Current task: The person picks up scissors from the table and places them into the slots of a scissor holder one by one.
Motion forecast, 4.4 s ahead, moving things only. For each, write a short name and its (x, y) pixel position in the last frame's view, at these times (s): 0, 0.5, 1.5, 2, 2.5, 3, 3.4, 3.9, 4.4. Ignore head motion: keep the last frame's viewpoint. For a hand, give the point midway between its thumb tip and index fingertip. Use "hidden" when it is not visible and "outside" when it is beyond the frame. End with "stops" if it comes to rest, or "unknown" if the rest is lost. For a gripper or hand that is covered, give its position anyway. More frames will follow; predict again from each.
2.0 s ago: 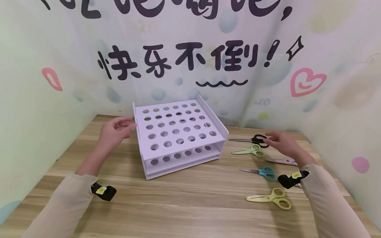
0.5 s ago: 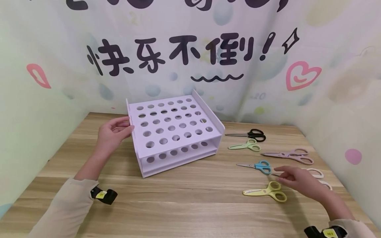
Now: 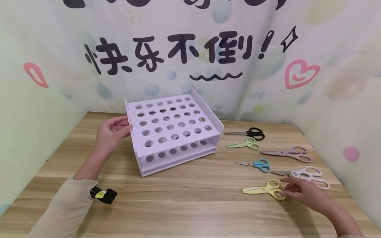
yellow scissors: (266, 190) (266, 190) (266, 190) (268, 189) (269, 184) (267, 182) (265, 181) (255, 169) (241, 151)
right hand: (278, 187) (280, 196) (278, 196) (281, 196) (283, 186) (283, 182) (281, 179) (270, 165) (255, 145)

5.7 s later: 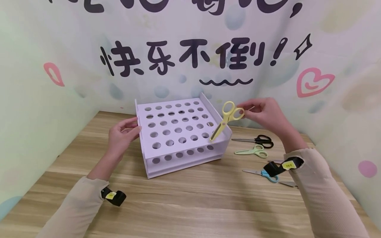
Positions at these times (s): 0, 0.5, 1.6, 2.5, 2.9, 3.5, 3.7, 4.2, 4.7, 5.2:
yellow scissors: (226, 120) (223, 109) (214, 114) (210, 120) stops
right hand: (239, 111) (233, 99) (221, 106) (214, 112) (214, 113) (217, 111) (222, 110) (242, 121) (265, 141) (286, 159)

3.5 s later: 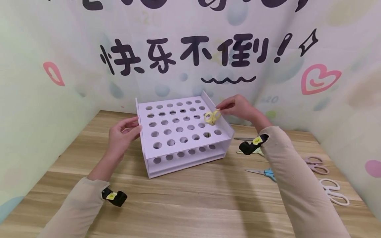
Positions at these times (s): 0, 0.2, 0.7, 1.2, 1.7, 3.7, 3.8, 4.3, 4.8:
right hand: (219, 110) (224, 109) (245, 120) (269, 140) (290, 159) (340, 196) (339, 197) (335, 196) (335, 196)

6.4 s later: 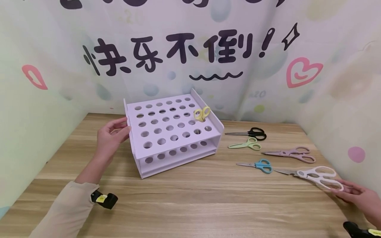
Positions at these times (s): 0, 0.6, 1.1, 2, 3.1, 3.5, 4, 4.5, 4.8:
large white scissors: (309, 176) (315, 171) (316, 164) (313, 149) (243, 140) (224, 129) (211, 113) (199, 97) (191, 95)
right hand: (334, 186) (349, 177) (351, 167) (343, 147) (261, 126) (241, 112) (230, 92) (216, 74) (206, 73)

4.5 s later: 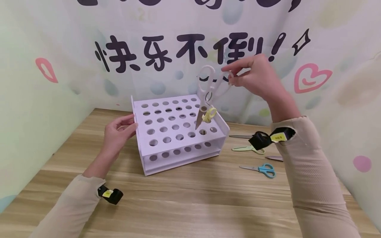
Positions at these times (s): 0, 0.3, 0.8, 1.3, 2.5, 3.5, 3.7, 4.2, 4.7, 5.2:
large white scissors: (207, 98) (199, 95) (191, 108) (188, 110) (189, 115) stops
right hand: (225, 76) (215, 74) (202, 87) (199, 91) (197, 97) (197, 97) (198, 97) (200, 96) (214, 100) (235, 118)

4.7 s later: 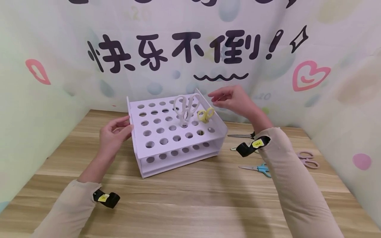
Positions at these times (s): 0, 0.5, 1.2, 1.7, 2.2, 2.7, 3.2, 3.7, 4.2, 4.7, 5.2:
blue-handled scissors: (259, 169) (259, 169) (259, 169) (259, 169) (259, 169) (264, 172) (263, 171) (264, 170) (268, 171) (270, 172) (273, 172)
right hand: (211, 100) (232, 118) (257, 149) (272, 164) (273, 171) (271, 171) (269, 171) (269, 171) (272, 171) (275, 170) (277, 168)

